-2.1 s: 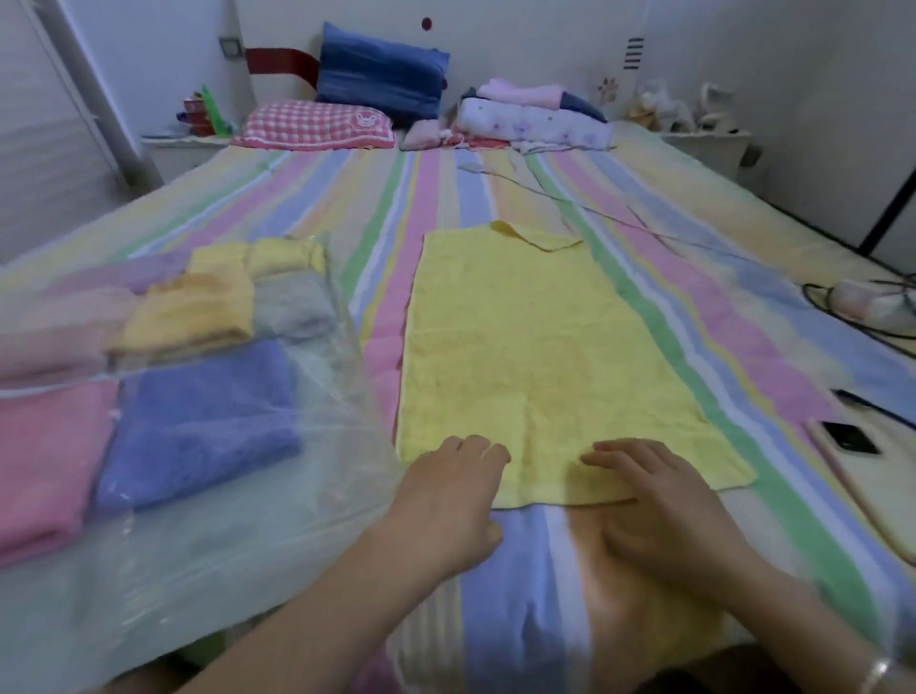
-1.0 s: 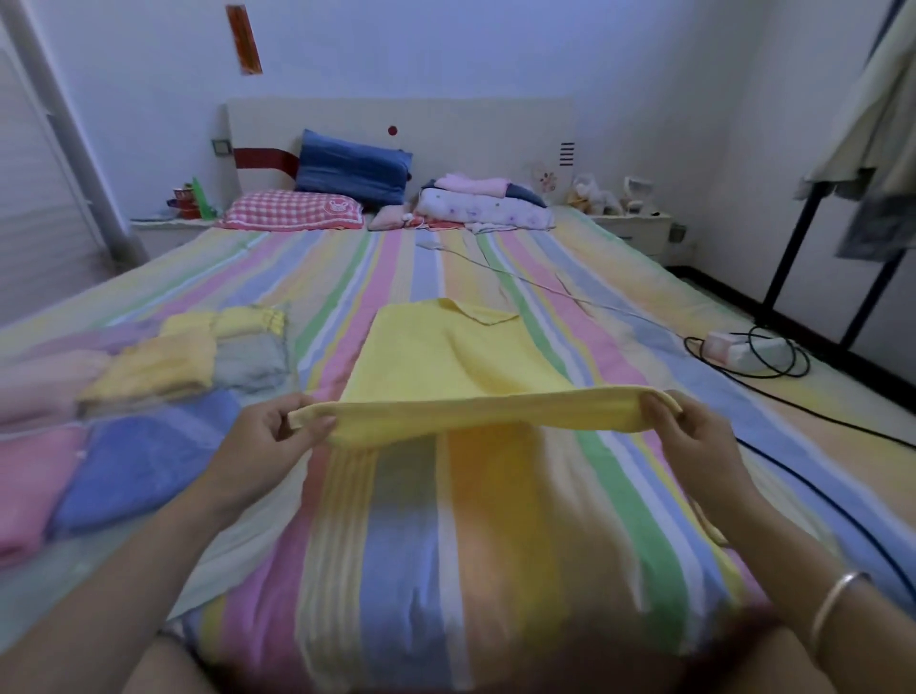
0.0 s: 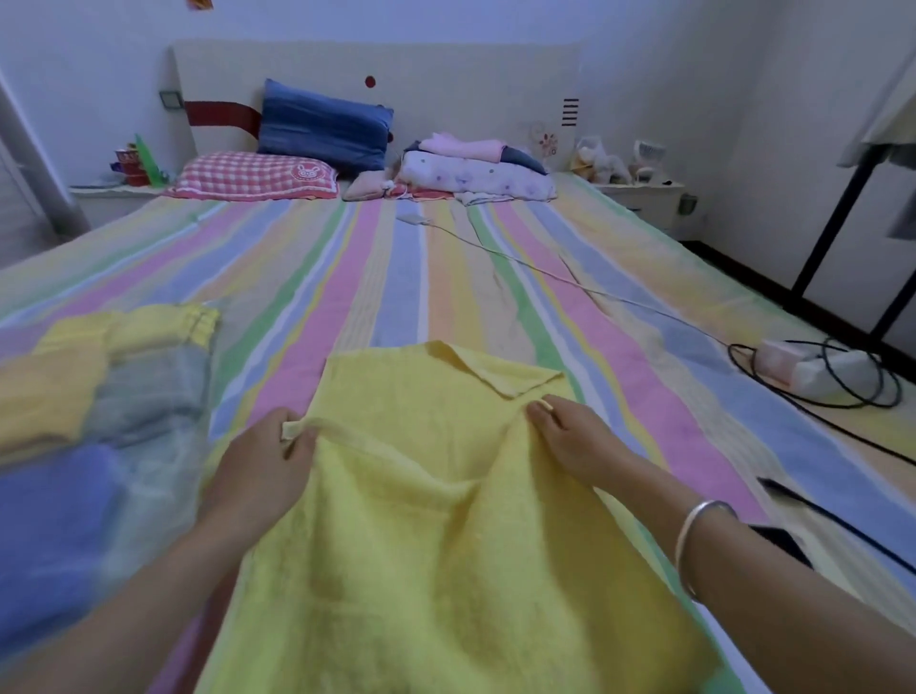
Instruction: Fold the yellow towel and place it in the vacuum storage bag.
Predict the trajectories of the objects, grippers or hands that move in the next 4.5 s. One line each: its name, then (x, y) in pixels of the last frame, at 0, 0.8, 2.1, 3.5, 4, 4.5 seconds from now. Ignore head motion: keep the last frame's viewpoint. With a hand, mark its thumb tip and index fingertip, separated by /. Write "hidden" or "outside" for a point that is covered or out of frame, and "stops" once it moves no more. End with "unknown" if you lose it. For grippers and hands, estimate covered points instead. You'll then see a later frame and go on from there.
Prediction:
yellow towel: (451, 529) (443, 433) (446, 429) (501, 593) (488, 531) (484, 535)
left hand: (310, 423)/(302, 443) (345, 344)/(335, 350) (444, 453)/(444, 416) (259, 533)/(281, 542) (295, 435)/(286, 466) (317, 456)/(301, 427)
right hand: (530, 403)/(538, 431) (537, 330)/(552, 350) (443, 492)/(447, 454) (745, 518)/(708, 521) (664, 435)/(655, 464) (637, 468)/(639, 477)

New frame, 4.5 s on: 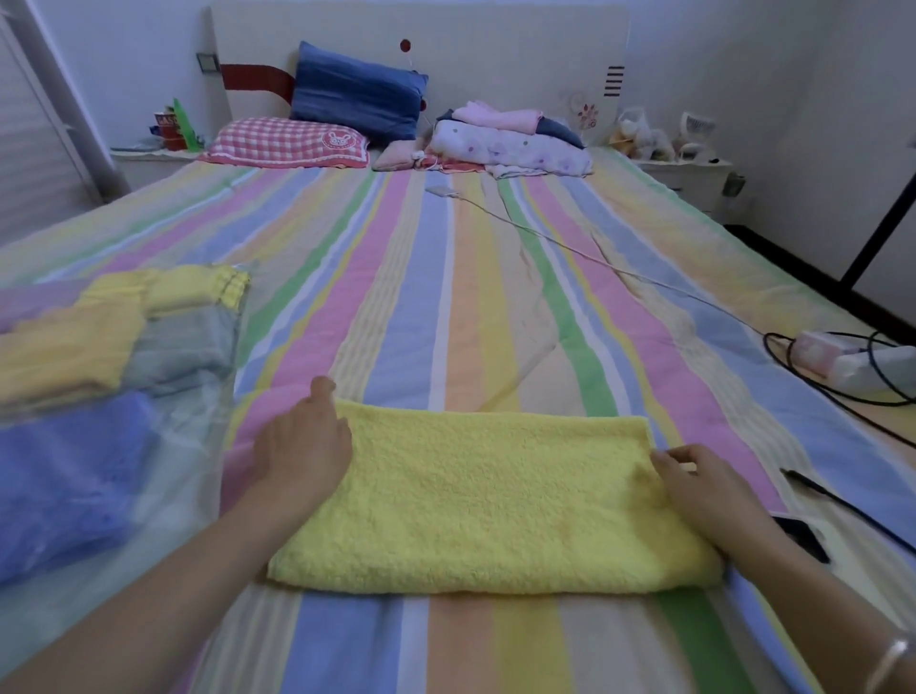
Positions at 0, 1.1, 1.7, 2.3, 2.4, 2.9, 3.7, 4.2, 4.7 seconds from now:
yellow towel: (494, 501) (526, 507) (488, 523) (518, 523) (534, 522) (477, 505) (111, 655) outside outside
left hand: (338, 415)/(324, 387) (598, 499)/(598, 450) (430, 483)/(428, 487) (522, 555)/(510, 447) (556, 568)/(517, 455) (295, 519)/(344, 510) outside outside outside
right hand: (652, 447)/(654, 457) (654, 405)/(628, 347) (427, 508)/(429, 457) (538, 522)/(541, 492) (559, 513)/(560, 468) (397, 558)/(447, 503) (81, 687)/(24, 683) outside outside

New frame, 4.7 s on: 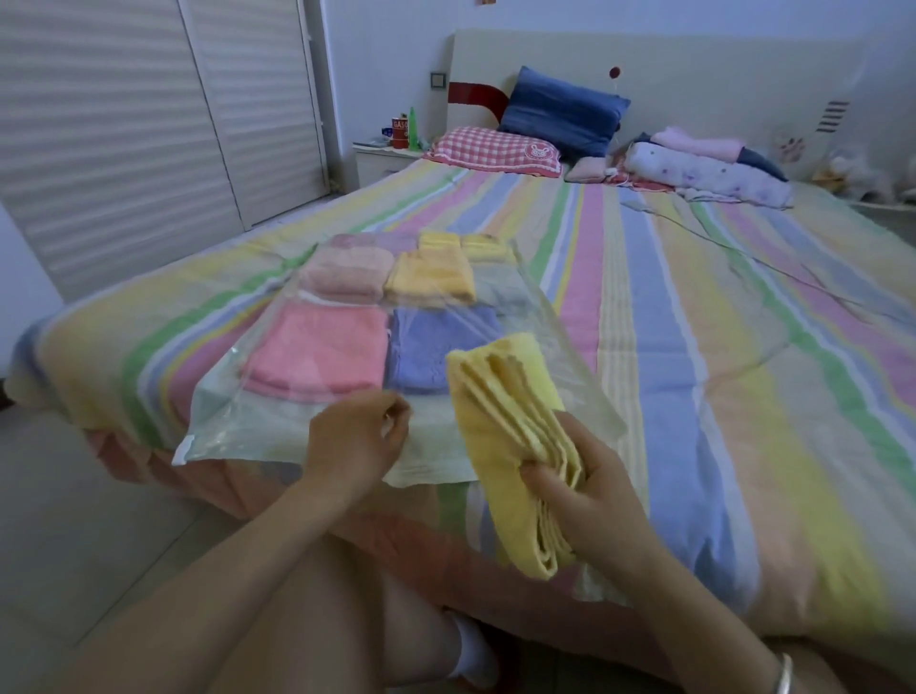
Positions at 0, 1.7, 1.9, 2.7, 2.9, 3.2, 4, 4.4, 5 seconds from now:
yellow towel: (515, 444) (453, 340) (452, 341) (452, 341) (480, 328) (533, 310) (550, 316) stops
clear vacuum storage bag with folded towels: (401, 343) (388, 330) (394, 337) (406, 348) (430, 345) (493, 340) (506, 332) stops
left hand: (404, 415)/(397, 421) (368, 349)/(382, 348) (349, 350)/(363, 346) (307, 348)/(270, 356) (337, 354)/(311, 342) (415, 359)/(387, 366) (452, 434)/(461, 498) (445, 451)/(442, 499) (439, 452)/(448, 495)
right hand: (525, 466)/(516, 427) (499, 377)/(486, 333) (399, 450)/(390, 402) (513, 333)/(558, 345) (547, 318)/(586, 310) (587, 293)/(612, 280) (523, 447)/(532, 467) (443, 483)/(468, 537) (435, 483)/(446, 517)

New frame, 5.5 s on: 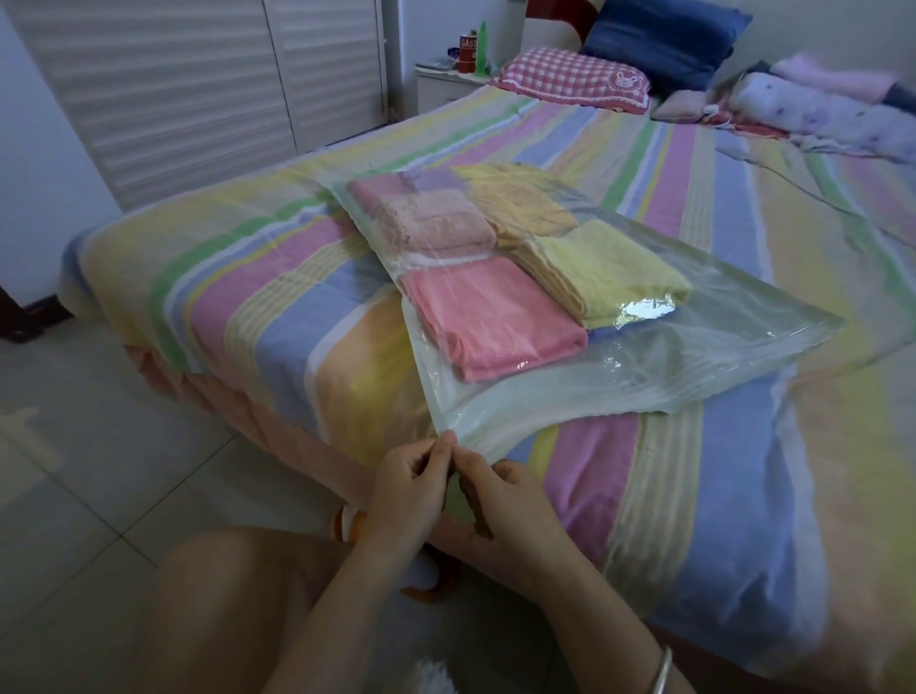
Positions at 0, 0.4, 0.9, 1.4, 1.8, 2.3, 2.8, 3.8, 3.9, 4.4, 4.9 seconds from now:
clear vacuum storage bag with folded towels: (537, 292) (534, 293) (538, 292) (537, 294) (530, 302) (531, 306) (523, 312) (512, 328) (509, 326) (508, 329) (507, 336)
left hand: (448, 429)/(455, 478) (452, 428)/(450, 483) (470, 442)/(472, 488) (470, 456)/(469, 497) (415, 463)/(389, 496) (558, 412)/(566, 437) (526, 435)/(532, 461) (598, 439)/(612, 463) (587, 448)/(598, 486) (695, 425)/(720, 479) (676, 460)/(696, 495)
right hand: (453, 444)/(472, 500) (486, 434)/(496, 478) (476, 449)/(480, 489) (483, 451)/(477, 484) (569, 415)/(596, 446) (566, 423)/(546, 450) (584, 423)/(601, 456) (616, 446)/(601, 478) (644, 443)/(644, 477) (712, 446)/(706, 486) (756, 453)/(775, 482)

